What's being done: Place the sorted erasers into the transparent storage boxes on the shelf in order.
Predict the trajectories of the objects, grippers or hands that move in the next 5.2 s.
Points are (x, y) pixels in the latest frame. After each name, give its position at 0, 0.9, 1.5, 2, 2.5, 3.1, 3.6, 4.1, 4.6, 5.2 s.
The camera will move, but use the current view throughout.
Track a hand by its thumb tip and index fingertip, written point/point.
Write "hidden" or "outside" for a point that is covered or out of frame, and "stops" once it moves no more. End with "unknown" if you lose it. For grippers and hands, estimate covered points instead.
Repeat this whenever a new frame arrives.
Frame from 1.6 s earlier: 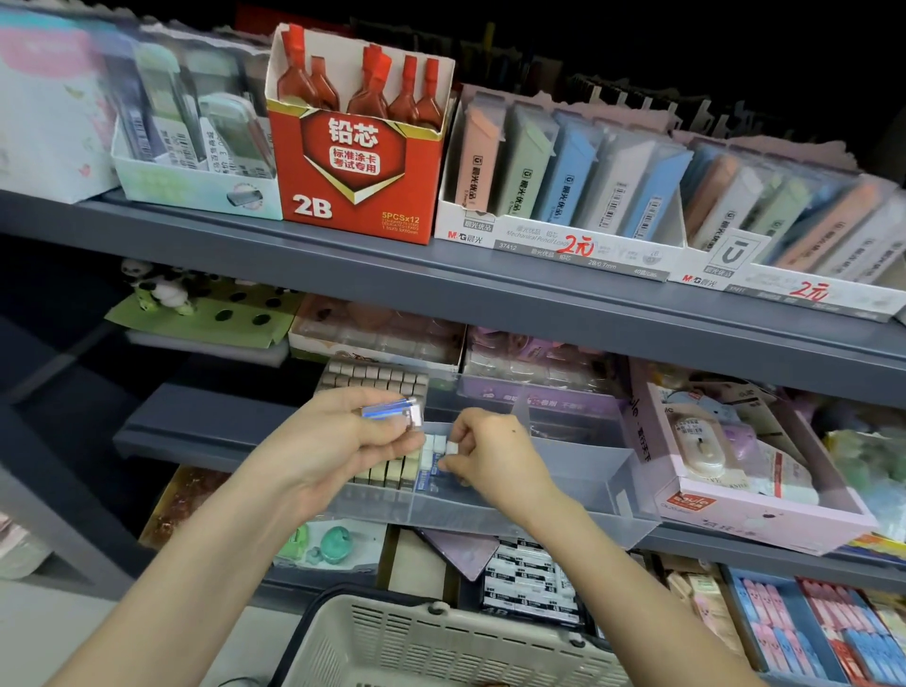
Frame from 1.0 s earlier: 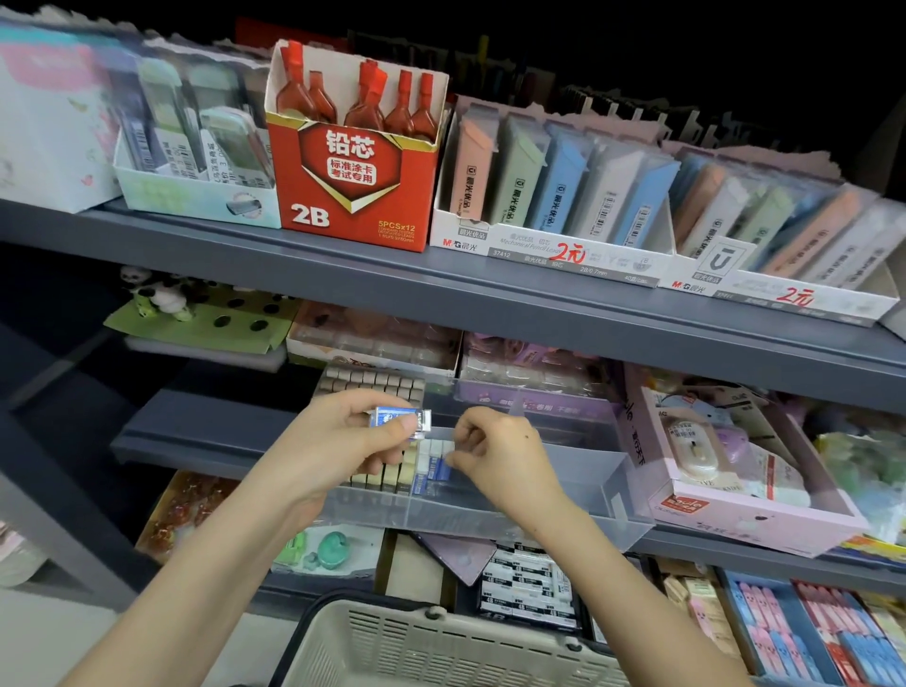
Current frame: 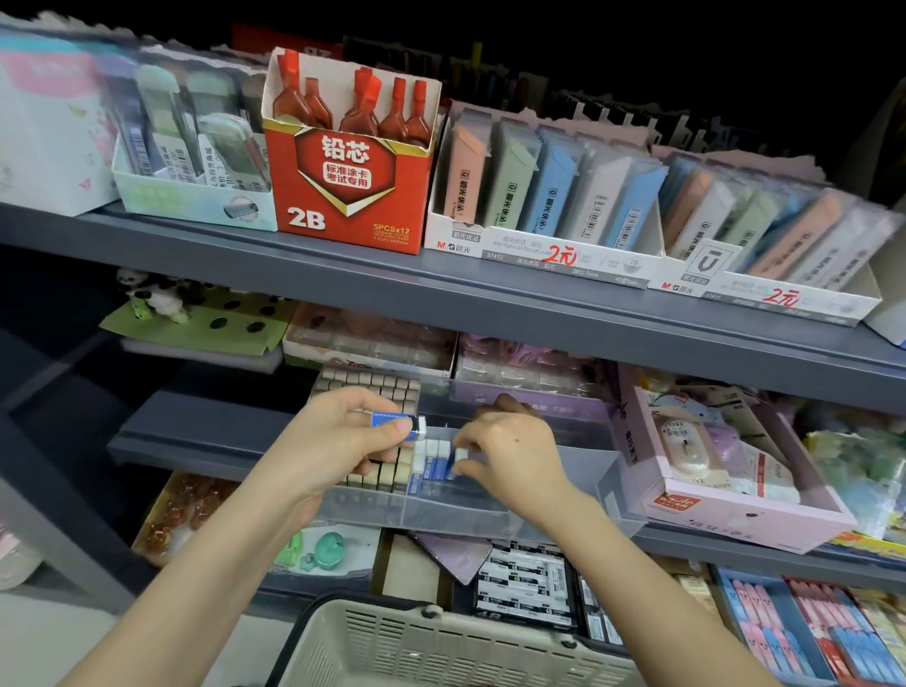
blue and white eraser: (398, 424) (431, 433) (469, 460) stops
blue and white eraser: hidden hidden hidden hidden hidden hidden outside outside (496, 677) (525, 576)
blue and white eraser: hidden hidden hidden hidden hidden hidden hidden outside (480, 672) (488, 546)
blue and white eraser: hidden hidden hidden hidden hidden hidden hidden outside (462, 671) (479, 563)
left hand: (410, 422)/(406, 415) (417, 441)/(427, 425) (439, 472)/(442, 466) (449, 470)/(451, 457) (397, 508)/(400, 487) outside/(285, 669) outside/(283, 670) outside/(278, 677) outside/(484, 645) (498, 557)/(492, 555)
right hand: (456, 485)/(461, 462) (447, 458)/(450, 415) (460, 502)/(476, 465) (468, 490)/(482, 463) (516, 519)/(524, 514) outside outside outside outside/(468, 649) (508, 590)/(507, 537)

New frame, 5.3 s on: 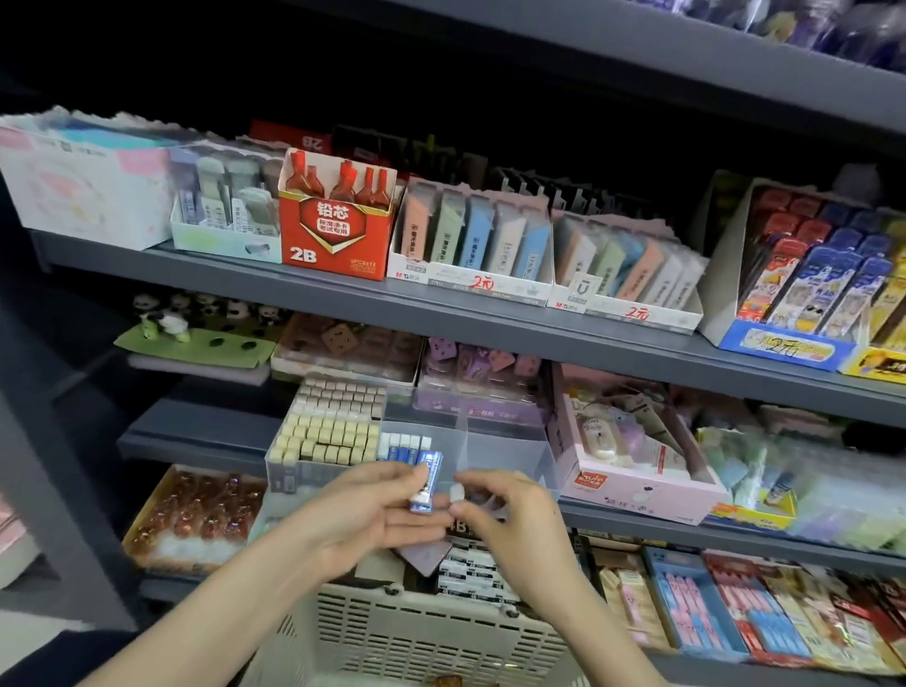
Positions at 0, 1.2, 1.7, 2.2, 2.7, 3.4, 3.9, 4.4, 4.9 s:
blue and white eraser: (457, 493) (435, 451) hidden hidden hidden hidden hidden hidden hidden
blue and white eraser: (429, 476) (404, 433) (424, 429) (434, 439) (471, 433) (442, 452) (442, 451) (440, 450) hidden
blue and white eraser: (422, 487) (392, 428) (404, 423) (407, 429) (388, 413) (388, 406) (390, 402) (397, 423) (431, 428)
left hand: (434, 478)/(435, 477) (408, 439)/(400, 430) (421, 429)/(414, 431) (414, 415)/(420, 423) (403, 409)/(408, 407) (396, 403)/(404, 402) (396, 400)/(404, 401) (397, 418)/(404, 414) (429, 431)/(439, 419)
right hand: (450, 498)/(446, 469) (431, 477)/(445, 451) (418, 440)/(418, 413) (421, 449)/(416, 409) (475, 433)/(475, 424) (433, 494)/(448, 463) (437, 497)/(450, 459) (437, 487)/(457, 461) (432, 427)/(427, 409)

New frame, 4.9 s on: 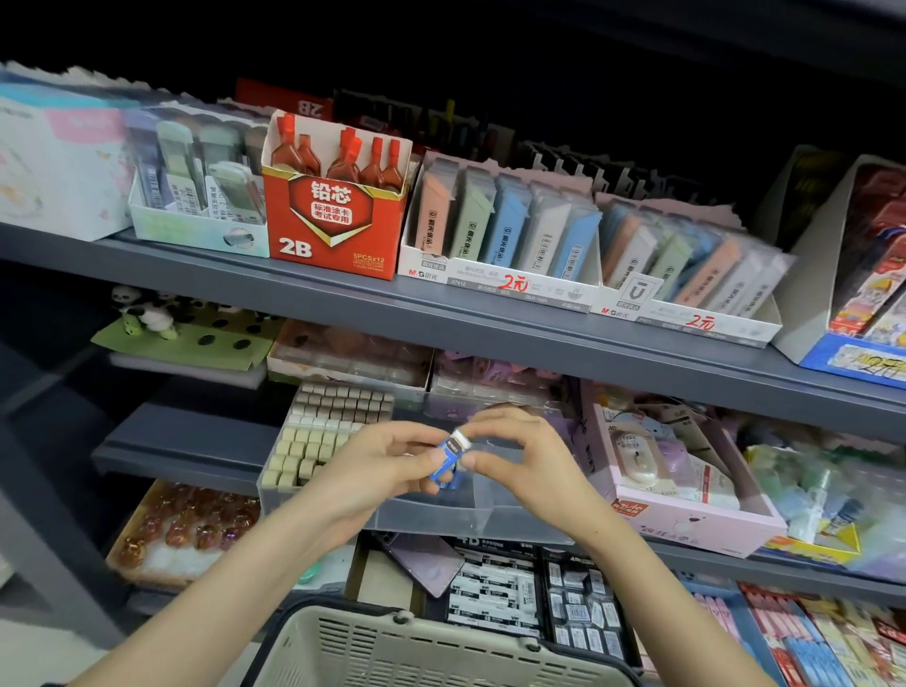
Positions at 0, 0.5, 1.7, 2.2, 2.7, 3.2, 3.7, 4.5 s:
blue and white eraser: (449, 456) (499, 444) (471, 467) (471, 474) stops
left hand: (445, 459)/(458, 445) (439, 432)/(465, 428) (441, 452)/(468, 437) (365, 518)/(385, 501) outside outside outside outside
right hand: (449, 455)/(444, 433) (503, 438)/(502, 430) (481, 456)/(484, 441) (491, 475)/(491, 466) outside outside outside outside/(373, 678)

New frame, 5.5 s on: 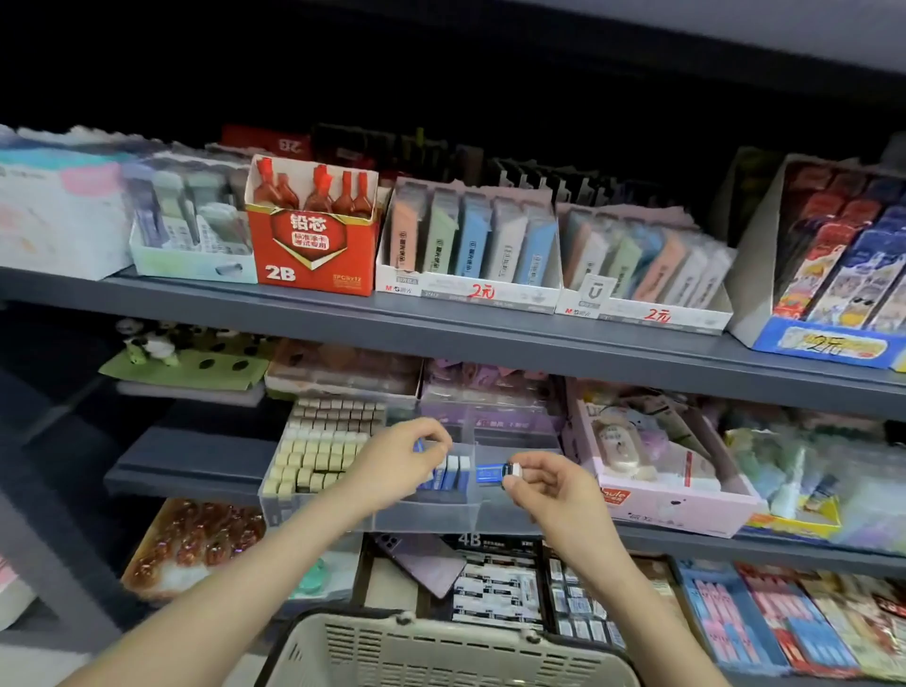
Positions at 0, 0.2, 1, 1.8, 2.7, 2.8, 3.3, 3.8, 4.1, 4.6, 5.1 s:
blue and white eraser: (497, 473) (502, 464) (478, 438) (461, 454) (518, 449) (518, 451) (494, 442) (468, 452) (463, 460) stops
blue and white eraser: (422, 446) (434, 449) hidden hidden (454, 464) stops
left hand: (443, 440)/(453, 454) (454, 446)/(459, 452) (446, 450)/(467, 449) (440, 448)/(469, 440) (468, 465)/(467, 443) (468, 464)/(465, 444) (458, 461)/(458, 442) (457, 455)/(455, 447) (460, 455)/(459, 445) (457, 452)/(460, 437) (457, 453)/(453, 443)
right hand: (501, 480)/(505, 463) (505, 471)/(507, 456) (477, 429)/(482, 426) (459, 433)/(456, 434) (516, 440)/(518, 428) (515, 441)/(517, 429) (492, 434)/(494, 427) (463, 444)/(462, 443) (464, 443)/(454, 437) (463, 443)/(471, 441) (479, 452)/(473, 439)

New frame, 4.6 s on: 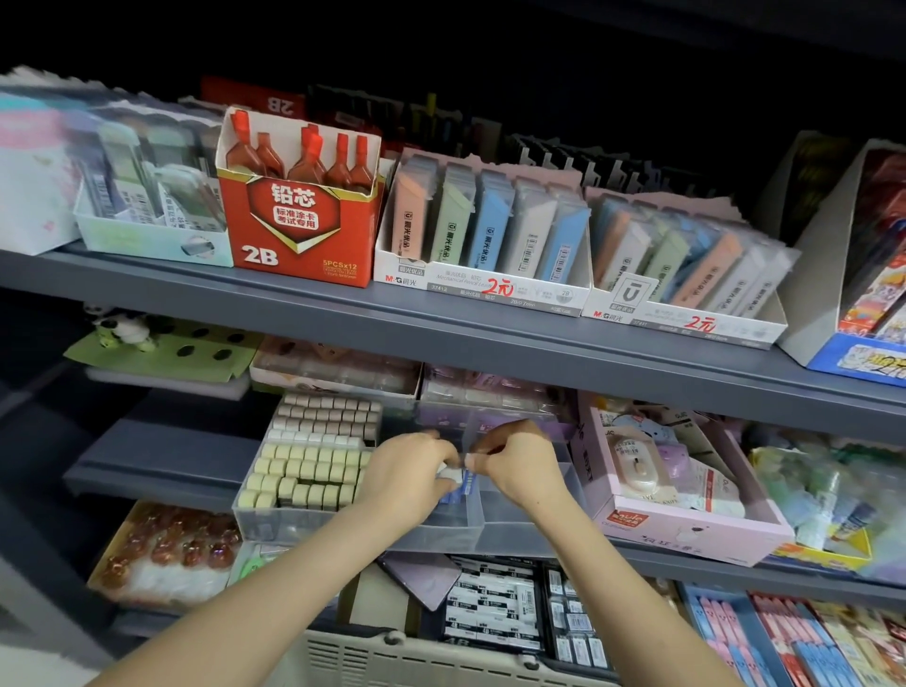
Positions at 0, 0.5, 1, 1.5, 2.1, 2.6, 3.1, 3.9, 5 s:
blue and white eraser: (449, 475) (451, 476) (450, 476) (439, 478) (422, 483) (402, 486) (388, 500) hidden hidden
blue and white eraser: hidden hidden hidden hidden (402, 507) (299, 453) (325, 458) (405, 472) (403, 492)
left hand: (459, 463)/(462, 445) (458, 464)/(454, 451) (460, 462)/(455, 451) (465, 464)/(452, 454) (425, 418)/(442, 469) (290, 458)/(314, 435) (328, 472)/(330, 445) (380, 433)/(395, 455) (380, 491)/(388, 493)
right hand: (465, 452)/(474, 450) (482, 463)/(476, 448) (468, 463)/(481, 452) (466, 463)/(470, 451) (408, 504)/(407, 473) (403, 483)/(401, 465) (390, 499)/(394, 485) (398, 487)/(401, 461) (389, 487)/(403, 462)

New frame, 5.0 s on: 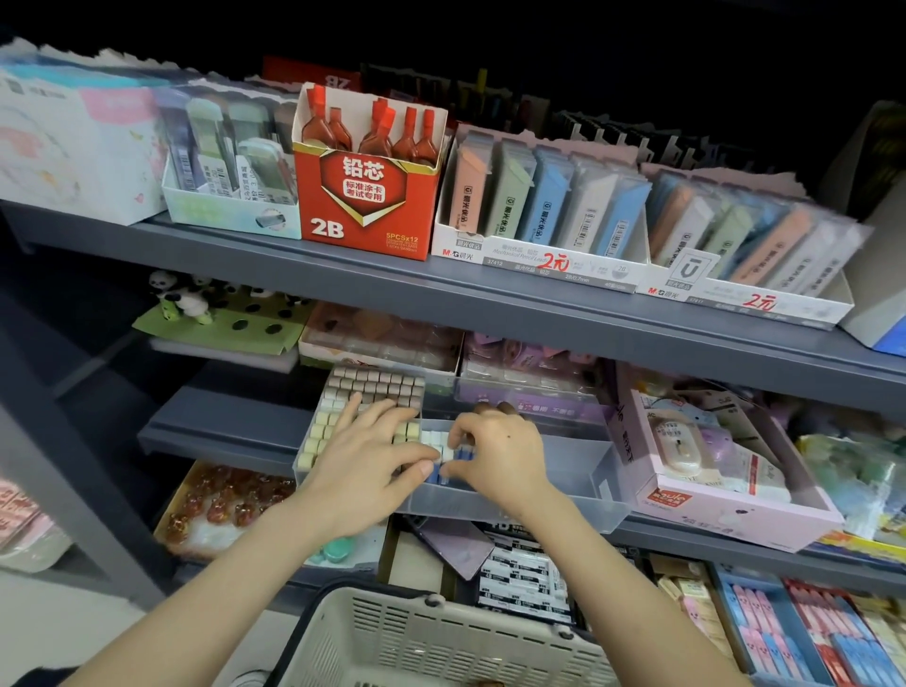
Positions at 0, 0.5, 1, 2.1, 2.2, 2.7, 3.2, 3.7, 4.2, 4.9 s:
blue and white eraser: hidden outside outside outside outside outside outside (486, 666) (506, 530) (461, 459)
blue and white eraser: hidden hidden hidden outside outside outside outside (438, 561) (464, 490) (378, 395)
blue and white eraser: hidden hidden hidden hidden hidden outside outside (463, 612) (493, 521) (403, 425)
left hand: (429, 460)/(433, 463) (346, 610)/(348, 589) outside/(265, 675) outside/(268, 676) outside/(268, 676) outside/(270, 675) outside/(337, 664) (460, 586)/(485, 563) (484, 500)/(502, 494) (398, 407)/(408, 400)
right hand: (433, 458)/(447, 435) (507, 621)/(509, 640) outside outside outside outside outside (451, 578)/(477, 547) (501, 483)/(501, 475) (452, 470)/(467, 447)

